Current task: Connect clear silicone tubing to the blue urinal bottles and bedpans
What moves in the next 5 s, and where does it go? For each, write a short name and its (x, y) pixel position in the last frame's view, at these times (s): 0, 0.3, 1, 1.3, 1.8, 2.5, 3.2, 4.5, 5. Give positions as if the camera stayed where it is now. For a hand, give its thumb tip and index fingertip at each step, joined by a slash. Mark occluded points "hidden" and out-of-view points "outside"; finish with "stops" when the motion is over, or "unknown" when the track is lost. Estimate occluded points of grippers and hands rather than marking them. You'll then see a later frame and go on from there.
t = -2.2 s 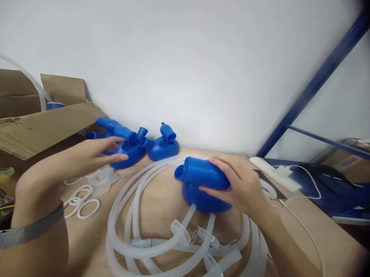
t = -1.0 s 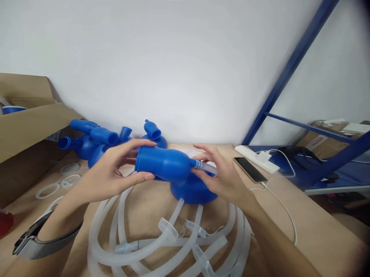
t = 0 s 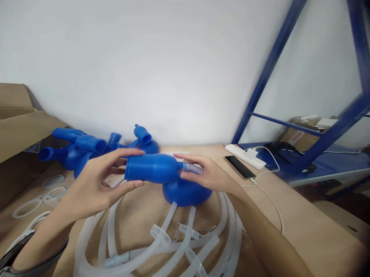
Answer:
blue funnel cup with handle: (154, 168) (155, 170) (154, 167) (152, 170) (158, 141) (145, 147) (134, 155) (148, 180) (145, 185)
clear silicone tube with connector: (194, 168) (195, 170) (192, 166) (191, 172) (197, 161) (183, 194) (180, 193) (192, 183) (191, 183)
left hand: (145, 179)/(143, 153) (145, 180)/(144, 154) (148, 176)/(144, 153) (145, 176)/(142, 154) (146, 166)/(158, 152) (169, 178)/(172, 176) (160, 186)/(165, 191) (145, 191)/(147, 163) (142, 185)/(141, 167)
right hand: (179, 175)/(171, 157) (180, 178)/(179, 176) (178, 173)/(182, 175) (179, 181)/(175, 172) (186, 156)/(185, 153) (173, 173)/(181, 177) (166, 179)/(169, 173) (175, 180)/(165, 165) (163, 199)/(172, 176)

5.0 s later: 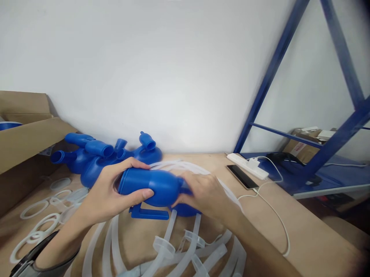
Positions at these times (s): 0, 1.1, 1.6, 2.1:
blue funnel cup with handle: (151, 188) (155, 231) (92, 210) (50, 196)
clear silicone tube with connector: (194, 189) (209, 228) (243, 225) (198, 212)
right hand: (168, 203)/(176, 181) (196, 255)/(199, 246) (222, 229)/(237, 232) (194, 220)/(188, 218)

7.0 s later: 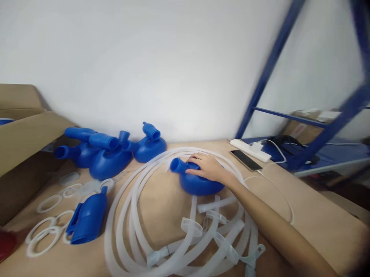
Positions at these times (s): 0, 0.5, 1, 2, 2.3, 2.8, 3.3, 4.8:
clear silicone tube with cap: (162, 268) (162, 268) (162, 268) (162, 268) (162, 268) (162, 268) (162, 268) (132, 205)
small white gasket ring: (42, 229) (35, 239) (94, 210) (184, 165) hidden hidden hidden hidden
right hand: (185, 171)/(185, 163) (186, 170)/(185, 163) (196, 170)/(192, 163) (195, 172)/(195, 168) (196, 174)/(196, 168) (196, 175)/(194, 169) (194, 172)/(197, 168) (195, 170)/(192, 163)

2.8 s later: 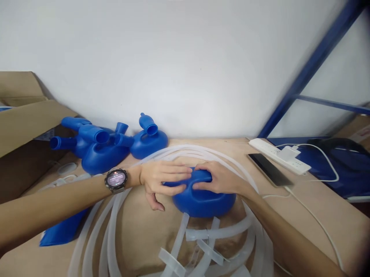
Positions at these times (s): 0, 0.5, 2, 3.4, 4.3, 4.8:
blue urinal bottle: (203, 195) (202, 192) (202, 193) (201, 193) (197, 198) (196, 197)
clear silicone tube with cap: (168, 271) (168, 271) (106, 228) (94, 183) (82, 184) (87, 181)
left hand: (163, 212)/(182, 192) (181, 159)/(180, 158) (147, 175)/(158, 160) (163, 171)/(165, 167) (175, 172)/(177, 174) (176, 166)/(182, 163)
right hand: (192, 186)/(192, 176) (190, 182)/(196, 176) (190, 181)/(190, 169) (190, 181)/(194, 175) (192, 181)/(180, 176) (192, 181)/(180, 176)

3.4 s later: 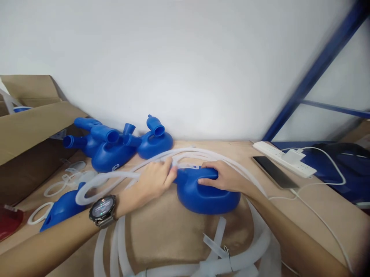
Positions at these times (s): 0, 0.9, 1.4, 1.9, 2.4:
clear silicone tube with cap: (107, 178) (97, 178) (100, 176) (101, 175) (147, 167)
left hand: (170, 170)/(171, 166) (182, 170)/(183, 173) (183, 165)/(188, 162) (181, 165)/(186, 167) (139, 172)/(153, 147)
right hand: (196, 179)/(199, 175) (199, 180)/(187, 175) (198, 180)/(186, 175) (198, 180)/(185, 174) (200, 172)/(190, 164)

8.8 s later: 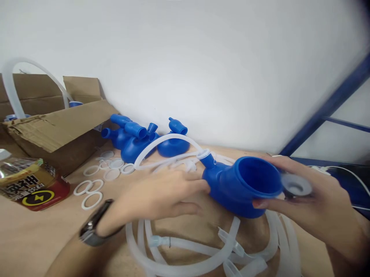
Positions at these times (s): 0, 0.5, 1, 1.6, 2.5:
blue funnel cup with handle: (246, 183) (256, 156) (258, 159) (253, 179) (251, 194)
clear silicone tube with cap: (165, 138) (163, 136) (168, 133) (172, 134) (174, 137)
white gasket ring: (92, 200) (92, 200) (101, 202) (234, 169) (232, 191)
right hand: (252, 199)/(253, 162) (274, 166)/(271, 137) (279, 166)/(272, 158) (269, 181)/(267, 175) (264, 205)/(252, 185)

